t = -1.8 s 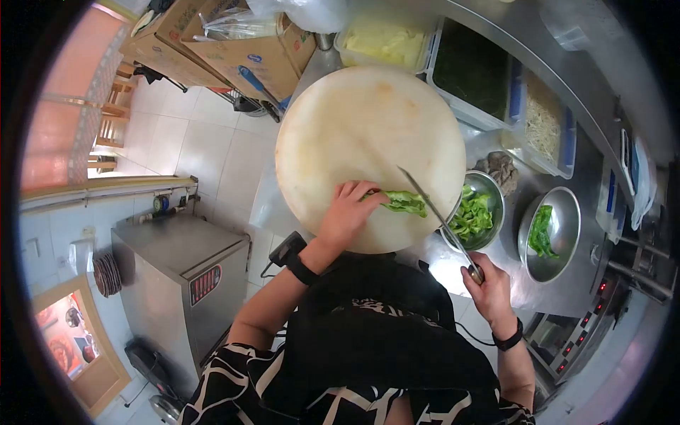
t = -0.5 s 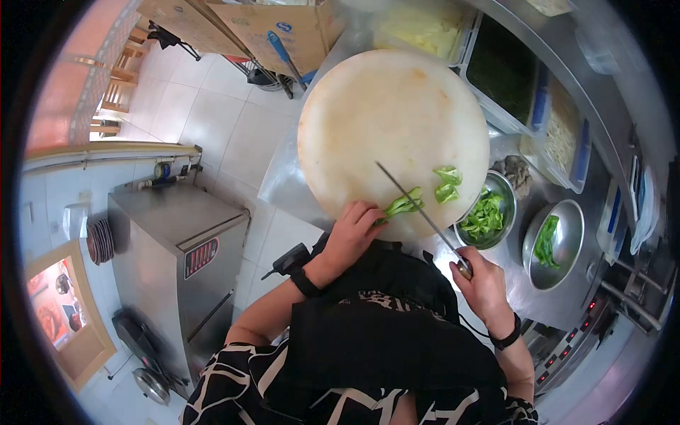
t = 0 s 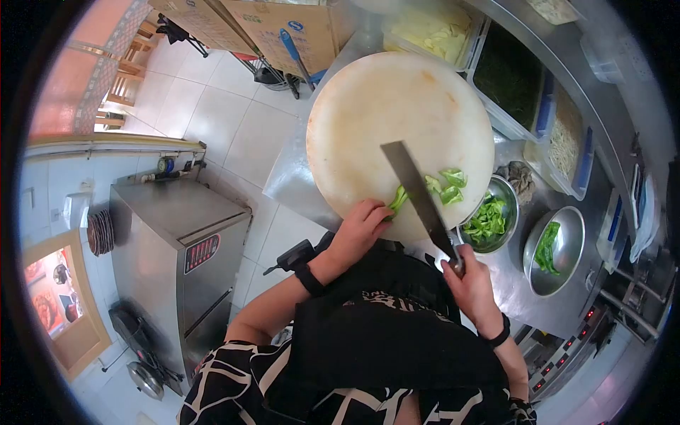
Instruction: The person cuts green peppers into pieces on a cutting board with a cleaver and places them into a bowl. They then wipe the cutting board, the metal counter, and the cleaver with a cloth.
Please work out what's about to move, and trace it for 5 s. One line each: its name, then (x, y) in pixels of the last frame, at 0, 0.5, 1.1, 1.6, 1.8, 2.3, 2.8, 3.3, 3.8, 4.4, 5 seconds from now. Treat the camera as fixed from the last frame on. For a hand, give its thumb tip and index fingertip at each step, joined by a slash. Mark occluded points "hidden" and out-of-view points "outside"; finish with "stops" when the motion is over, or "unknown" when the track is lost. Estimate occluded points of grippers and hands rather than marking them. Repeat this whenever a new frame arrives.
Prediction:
cleaver: (419, 198) (403, 216) (482, 193) (515, 242) (535, 263) (522, 326) (543, 301) (491, 221) (450, 199) (454, 195) (418, 187)
green pepper strip: (398, 199) (392, 207) (452, 183) hidden hidden hidden hidden hidden hidden hidden hidden
green pepper: (543, 253) (543, 253) (543, 253) (543, 253) (543, 253) (532, 227) (560, 225) (408, 196) (394, 183) (404, 169) (402, 162)
left hand: (388, 225)/(390, 213) (383, 224)/(380, 215) (457, 194)/(457, 165) (516, 227)/(524, 210) (512, 234)/(526, 225) (526, 246)/(532, 244) (555, 225)/(560, 214) (379, 173)/(380, 160) (407, 218)/(426, 203) (400, 201)/(420, 193) (393, 200)/(412, 190)
right hand: (444, 263)/(454, 256) (432, 267)/(443, 256) (471, 254)/(478, 251) (492, 287)/(494, 286) (512, 299)/(513, 297) (502, 339)/(503, 336) (519, 320)/(518, 319) (487, 282)/(491, 282) (468, 267)/(476, 258) (480, 259)/(488, 244) (459, 234)/(462, 217)

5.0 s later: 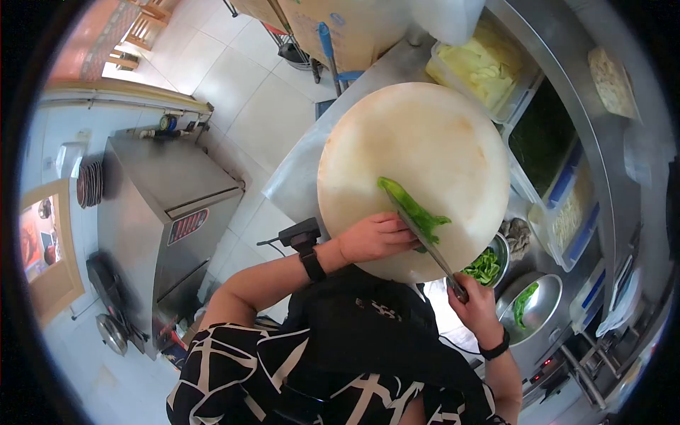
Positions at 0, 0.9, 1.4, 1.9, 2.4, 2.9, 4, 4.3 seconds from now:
cleaver: (423, 238) (469, 224) (423, 257) (426, 255) (414, 273) (427, 258) (481, 337) (487, 327)
green pepper: (414, 210) (412, 246) (412, 250) (411, 243) (396, 247) (393, 242) hidden hidden
left hand: (396, 247)/(417, 243) (384, 247)/(401, 243) (379, 254)/(396, 253) (382, 265)/(401, 258) (364, 268)/(374, 263) (367, 268)/(379, 265) (486, 288)/(504, 277) (458, 211)/(483, 202)
right hand: (447, 293)/(455, 279) (467, 289)/(475, 283) (438, 309)/(449, 305) (428, 316)/(439, 313) (434, 324)/(446, 318) (433, 318)/(444, 317) (453, 361)/(454, 361) (458, 356)/(460, 356)

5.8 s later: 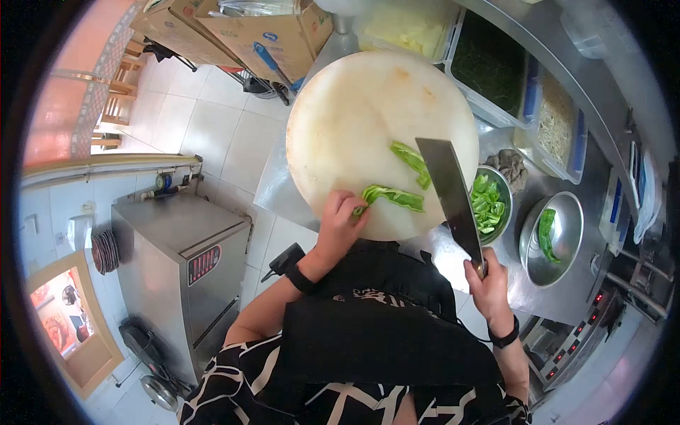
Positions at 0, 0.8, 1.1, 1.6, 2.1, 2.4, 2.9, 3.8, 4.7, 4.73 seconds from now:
cleaver: (452, 200) (404, 200) (395, 216) (396, 235) (412, 207) (417, 209) (511, 290) (550, 277) stops
green pepper half: (391, 197) (372, 202) (373, 203) (375, 205) hidden hidden hidden hidden hidden hidden
long green pepper: (546, 234) (546, 234) (546, 234) (546, 234) (546, 234) (546, 234) (546, 234) (546, 234) (569, 241) (571, 241)
pepper stem-end scrap: hidden hidden hidden hidden hidden hidden hidden (474, 160) (479, 154) (487, 156)
left hand: (363, 210)/(362, 203) (359, 226)/(358, 216) (356, 217)/(355, 212) (393, 157)/(402, 150) (352, 201)/(349, 196) (376, 207)/(372, 175) (487, 224)/(504, 194) (477, 244)/(487, 211) (480, 154)/(478, 151) (489, 158)/(486, 155)
right hand: (464, 266)/(473, 261) (423, 254)/(434, 249) (421, 265)/(432, 257) (425, 285)/(434, 279) (424, 276)/(436, 272) (433, 274)/(441, 274) (503, 323)/(503, 322) (566, 266)/(572, 263) (563, 243)/(569, 234) (566, 244)/(571, 235)

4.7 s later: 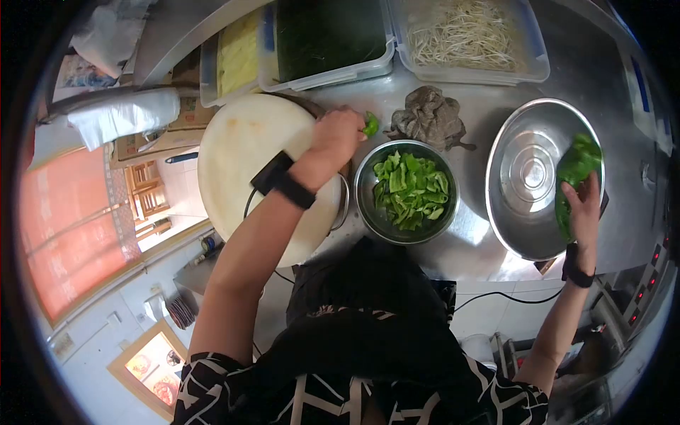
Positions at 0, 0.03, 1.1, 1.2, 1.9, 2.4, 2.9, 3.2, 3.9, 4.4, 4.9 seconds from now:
cleaver: (548, 262) (548, 262) (548, 262) (548, 262) (548, 262) (548, 262) (583, 239) (584, 235) (461, 257) (297, 203) (283, 217)
long green pepper: (573, 178) (576, 179) (568, 176) (566, 177) (241, 212) (244, 212) (274, 209) (260, 223) (258, 225) (254, 206) (253, 193)
pepper stem-end scrap: (370, 124) (374, 123) (406, 191) (394, 153) (357, 123) (357, 123) (357, 123) (357, 123) (357, 123) hidden hidden
small steel bowl of chopped peppers: (406, 191) (406, 191) (406, 191) (406, 191) (406, 191) (414, 210) (417, 200) stops
left hand: (354, 132)/(356, 128) (359, 134)/(360, 129) (364, 214)/(397, 195) (371, 180)/(377, 153) (263, 230)/(263, 220) (243, 239)/(234, 215) (271, 239)/(260, 217) (247, 248)/(238, 221) (258, 244)/(256, 236) (266, 236)/(265, 222) (262, 226)/(261, 214)
right hand: (563, 185)/(572, 166) (567, 186)/(576, 167) (569, 178)/(564, 168) (564, 179)/(563, 168) (448, 232)/(461, 224) (444, 247)/(442, 240) (543, 254)/(559, 257) (551, 246)/(558, 244) (446, 307)/(449, 308) (339, 261)/(348, 254) (322, 258)/(322, 245)

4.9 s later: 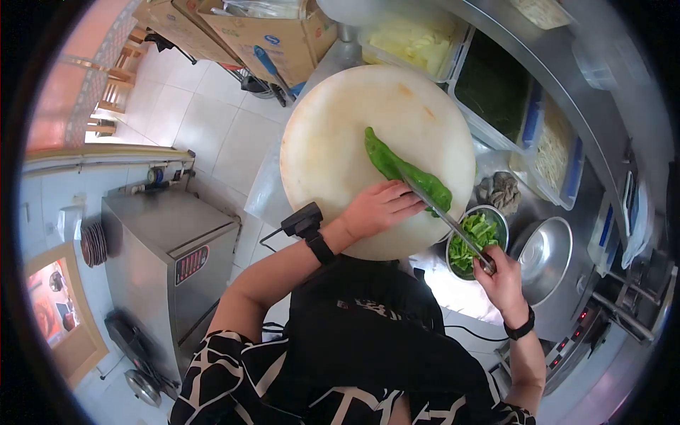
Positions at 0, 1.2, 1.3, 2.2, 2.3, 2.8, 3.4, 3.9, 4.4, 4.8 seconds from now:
cleaver: (444, 217) (440, 207) (436, 204) (471, 216) (470, 223) (466, 190) (451, 237) (424, 256) (443, 244) (434, 226)
long green pepper: (407, 174) (400, 166) (399, 166) (403, 203) (395, 208) (387, 212) (389, 210) (378, 212) stops
long green pepper half: hidden hidden hidden hidden hidden hidden (405, 182) (410, 161) (417, 169) (418, 175)
left hand: (400, 210)/(422, 201) (399, 206)/(417, 193) (401, 205)/(419, 193) (362, 209)/(379, 200) (355, 220)/(373, 209) (403, 161)/(411, 142) (390, 178)/(383, 172) (396, 150)/(391, 140) (404, 169)/(412, 157) (402, 170)/(411, 163)
right hand: (475, 264)/(484, 254) (456, 223)/(463, 211) (452, 214)/(459, 205) (481, 281)/(490, 283) (478, 286)/(485, 287) (477, 257)/(482, 256) (471, 290)/(478, 288) (457, 299)/(465, 298) (461, 300)/(465, 300) (461, 279)/(461, 288)

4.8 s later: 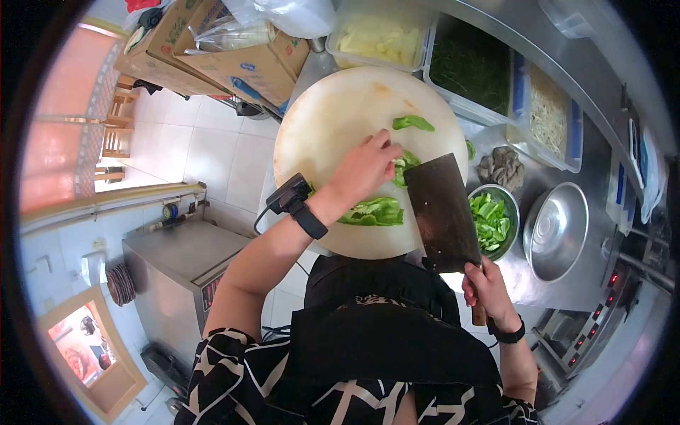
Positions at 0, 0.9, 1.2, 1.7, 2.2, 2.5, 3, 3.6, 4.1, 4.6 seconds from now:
cleaver: (443, 215) (438, 215) (438, 214) (466, 201) (432, 173) (429, 181) (416, 182) (433, 227) (438, 249) (437, 248)
long green pepper: (370, 212) (370, 212) (370, 212) (370, 212) (370, 212) (370, 212) (370, 212) (368, 215) (364, 214) (358, 195)
long green pepper half: (404, 168) (382, 176) (382, 176) (407, 174) (401, 176) (396, 173) (384, 161) (369, 168) stops
pale pepper pith piece: hidden (383, 149) (340, 158) (333, 150) stops
left hand: (390, 166)/(397, 158) (396, 166)/(392, 147) (333, 174)/(331, 164) (380, 174)/(373, 167) (375, 174)/(370, 167) (381, 180)/(373, 174) (371, 170)/(362, 157) (356, 221)/(368, 210) (363, 199)/(367, 194) (305, 90)/(308, 88)
right hand: (468, 265)/(469, 274) (461, 267)/(462, 269) (461, 265)/(462, 268) (484, 261)/(491, 261) (463, 225)/(472, 218) (455, 245)/(466, 240) (452, 240)/(463, 237) (461, 283)/(471, 282) (466, 292)/(478, 290) (465, 290)/(476, 289)

